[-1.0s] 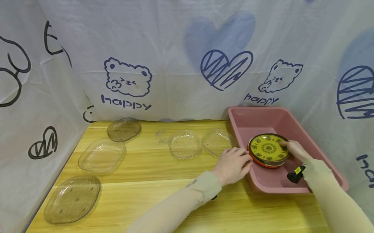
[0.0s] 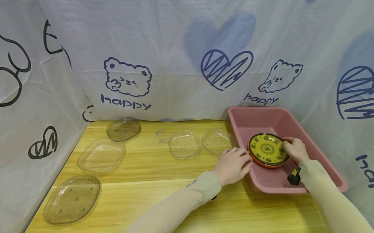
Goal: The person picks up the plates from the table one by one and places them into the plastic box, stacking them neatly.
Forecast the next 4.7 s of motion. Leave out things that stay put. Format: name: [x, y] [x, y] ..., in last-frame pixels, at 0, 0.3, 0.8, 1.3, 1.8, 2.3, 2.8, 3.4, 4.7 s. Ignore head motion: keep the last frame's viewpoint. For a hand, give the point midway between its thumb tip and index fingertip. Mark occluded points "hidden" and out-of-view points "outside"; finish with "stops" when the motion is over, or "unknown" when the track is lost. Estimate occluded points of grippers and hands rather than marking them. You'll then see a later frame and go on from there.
right hand: [278, 138] [278, 138] [277, 141] [276, 145] [278, 147] [278, 145] [265, 127] [233, 120] [175, 144]

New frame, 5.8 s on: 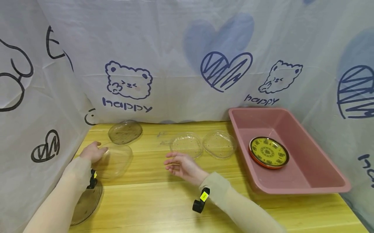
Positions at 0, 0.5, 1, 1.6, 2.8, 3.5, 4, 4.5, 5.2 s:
pale amber transparent square plate: [110, 161] [115, 163] [124, 161] [135, 159] [163, 147] [181, 148] [189, 152] [194, 154] [193, 150]
left hand: [106, 144] [109, 155] unknown
right hand: [167, 156] [165, 159] [165, 160] [170, 160] [196, 146] [200, 141] [199, 142] [201, 147] [202, 146]

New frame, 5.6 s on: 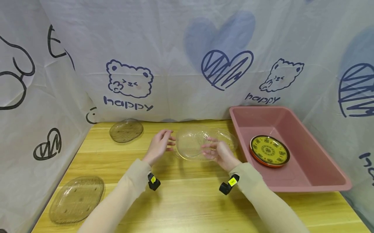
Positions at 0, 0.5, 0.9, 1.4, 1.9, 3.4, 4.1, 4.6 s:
pale amber transparent square plate: [196, 144] [207, 135] [224, 126] [244, 123] [261, 122] [273, 137] [273, 142] [273, 145]
left hand: [172, 130] [178, 124] [190, 122] [208, 127] [225, 136] [248, 157] [248, 157] unknown
right hand: [206, 140] [215, 131] [231, 126] [249, 122] [265, 122] [278, 135] [277, 141] [278, 141]

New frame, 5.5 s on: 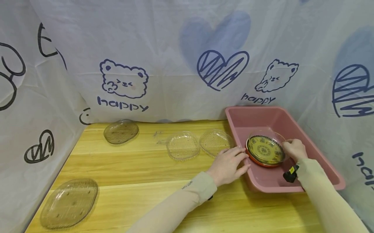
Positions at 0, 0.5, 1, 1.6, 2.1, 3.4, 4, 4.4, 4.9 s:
right hand: [278, 142] [278, 143] [278, 143] [279, 143] [279, 142] [235, 114] [207, 126] [200, 136] [197, 143]

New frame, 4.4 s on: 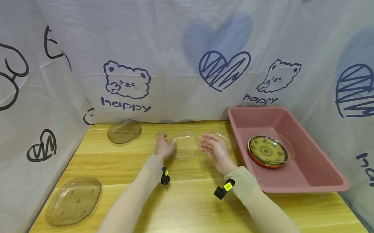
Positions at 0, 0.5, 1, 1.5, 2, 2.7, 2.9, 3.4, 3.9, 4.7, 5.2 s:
clear ribbed plate: [185, 146] [185, 146] [185, 147] [184, 146] [181, 148] [176, 151] [176, 152] [174, 155] [175, 152] [182, 150] [186, 150]
left hand: [171, 137] [172, 139] [172, 141] [171, 143] [168, 144] [164, 147] [164, 148] [163, 149] [163, 146] [169, 144] [173, 144]
right hand: [201, 136] [199, 143] [197, 145] [195, 146] [195, 147] [194, 149] [195, 149] [197, 148] [198, 147] [198, 142] [198, 143]

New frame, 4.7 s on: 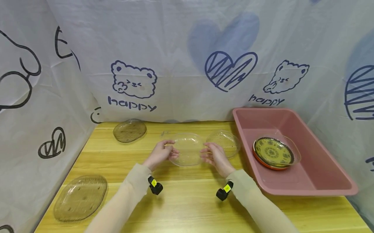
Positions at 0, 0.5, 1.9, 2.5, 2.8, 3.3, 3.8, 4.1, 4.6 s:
clear ribbed plate: [188, 150] [191, 150] [197, 150] [205, 142] [215, 137] [235, 131] [256, 130] [266, 130] [275, 135]
left hand: [173, 143] [177, 144] [180, 140] [183, 139] [189, 138] [204, 135] [222, 138] [233, 143] [253, 159]
right hand: [203, 142] [203, 143] [205, 146] [212, 138] [221, 133] [241, 129] [260, 128] [269, 128] [279, 131]

